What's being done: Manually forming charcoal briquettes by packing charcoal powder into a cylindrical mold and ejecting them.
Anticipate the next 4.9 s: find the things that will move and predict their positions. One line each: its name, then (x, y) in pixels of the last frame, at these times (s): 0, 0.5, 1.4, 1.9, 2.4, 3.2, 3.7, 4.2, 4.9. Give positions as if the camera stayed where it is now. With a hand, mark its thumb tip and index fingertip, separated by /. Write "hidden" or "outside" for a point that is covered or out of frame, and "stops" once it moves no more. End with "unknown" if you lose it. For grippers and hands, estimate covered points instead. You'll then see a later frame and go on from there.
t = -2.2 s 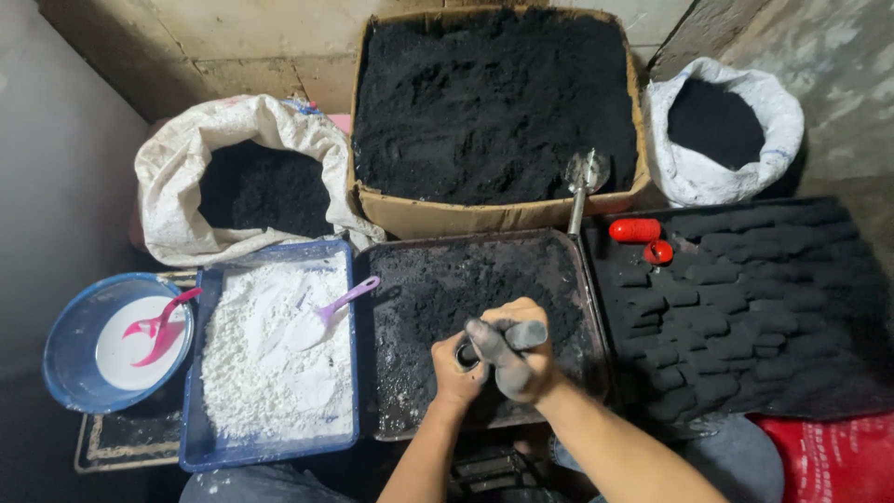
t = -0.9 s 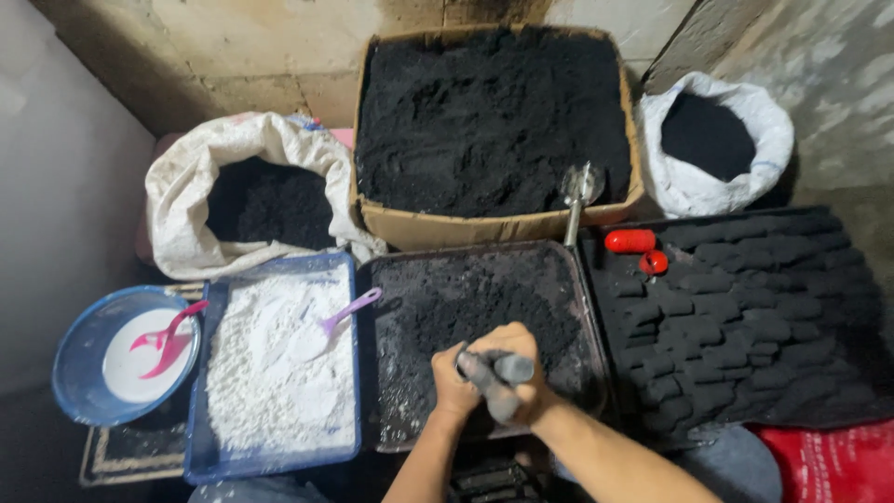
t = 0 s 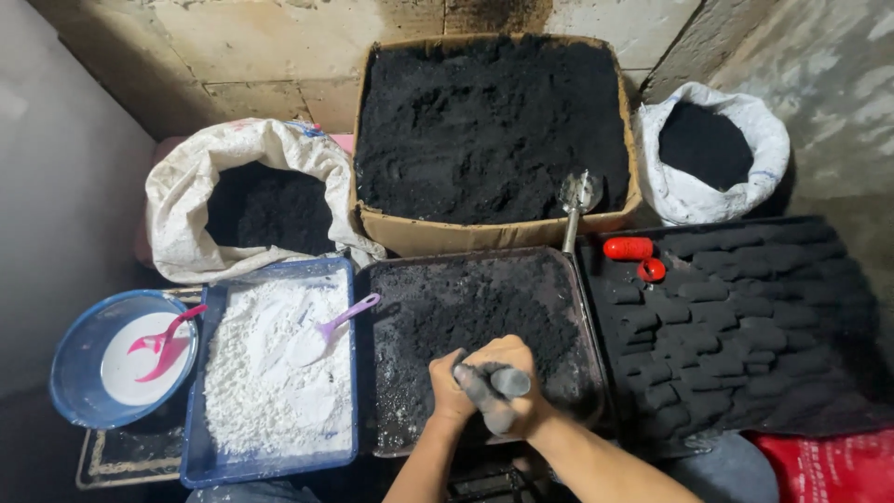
gray tamping rod: (500, 379) (493, 374) (494, 381) (496, 380) (496, 369) (503, 365) stops
right hand: (457, 366)/(493, 392) (449, 364)/(490, 392) (449, 371)/(487, 396) (453, 370)/(488, 400) (450, 360)/(488, 388) (458, 345)/(493, 386) stops

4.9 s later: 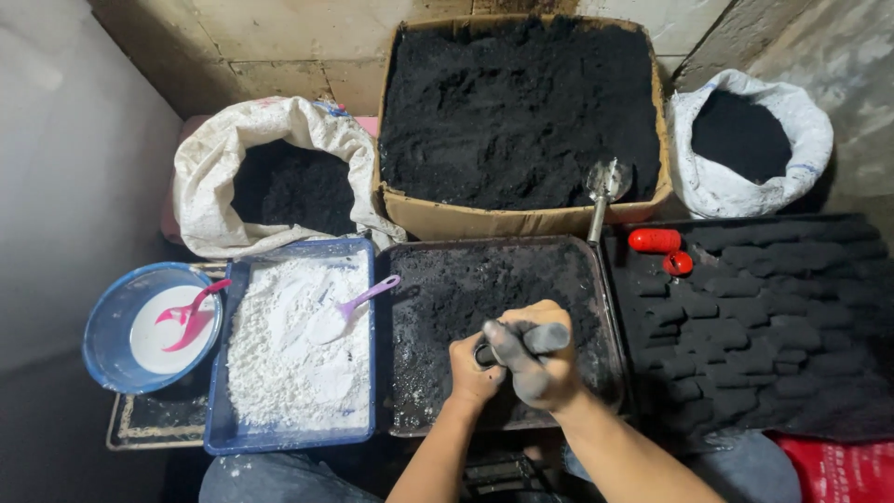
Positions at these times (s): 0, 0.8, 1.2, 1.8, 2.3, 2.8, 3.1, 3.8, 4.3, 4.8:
gray tamping rod: (529, 341) (527, 346) (520, 355) (519, 352) (501, 347) (537, 343) (528, 341) (527, 349) (520, 356) (519, 353)
right hand: (484, 320)/(520, 365) (489, 325)/(520, 366) (476, 337)/(508, 377) (477, 337)/(514, 369) (457, 338)/(510, 360) (489, 326)/(527, 367) (482, 322)/(513, 366) (485, 339)/(517, 374) (479, 345)/(517, 374) (481, 346)/(501, 371)

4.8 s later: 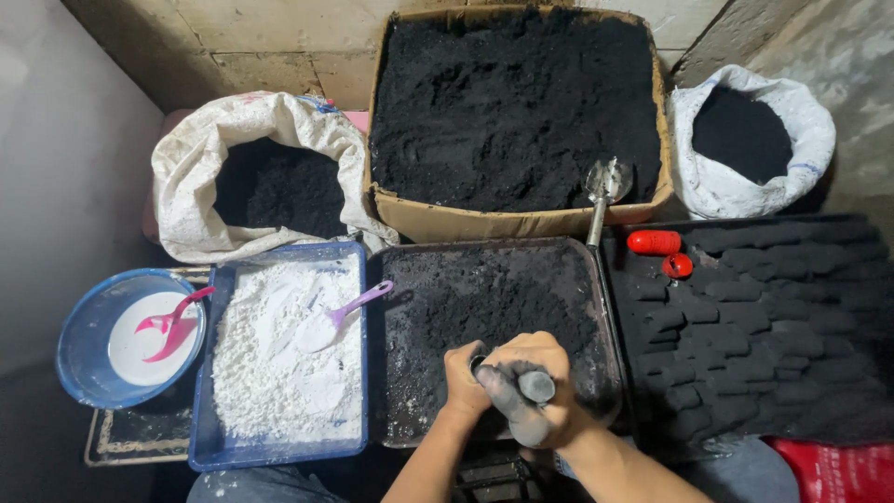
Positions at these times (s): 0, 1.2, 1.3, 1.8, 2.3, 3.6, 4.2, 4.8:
gray tamping rod: (522, 381) (538, 382) (534, 379) (526, 382) (535, 380) (540, 367) stops
right hand: (482, 376)/(504, 399) (491, 371)/(517, 406) (487, 371)/(524, 404) (477, 370)/(525, 399) (494, 366)/(522, 402) (497, 349)/(533, 390) (492, 341)/(527, 386) (488, 347)/(528, 387)

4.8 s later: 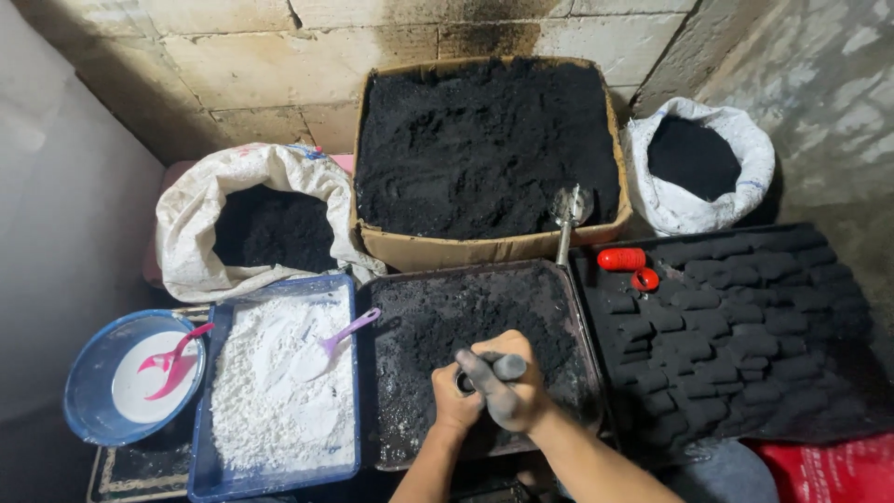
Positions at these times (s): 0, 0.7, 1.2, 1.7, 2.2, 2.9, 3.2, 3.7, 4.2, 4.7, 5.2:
gray tamping rod: (500, 369) (507, 370) (500, 378) (493, 377) (503, 377) (493, 386) (496, 373) (472, 372) (485, 372) (518, 377) (677, 397)
right hand: (459, 356)/(497, 390) (470, 351)/(491, 390) (457, 361)/(496, 395) (454, 359)/(482, 402) (462, 355)/(491, 401) (451, 370)/(485, 408) (462, 356)/(486, 398) (433, 358)/(473, 390) (448, 358)/(489, 390) (481, 358)/(510, 401) (639, 364)/(643, 410)

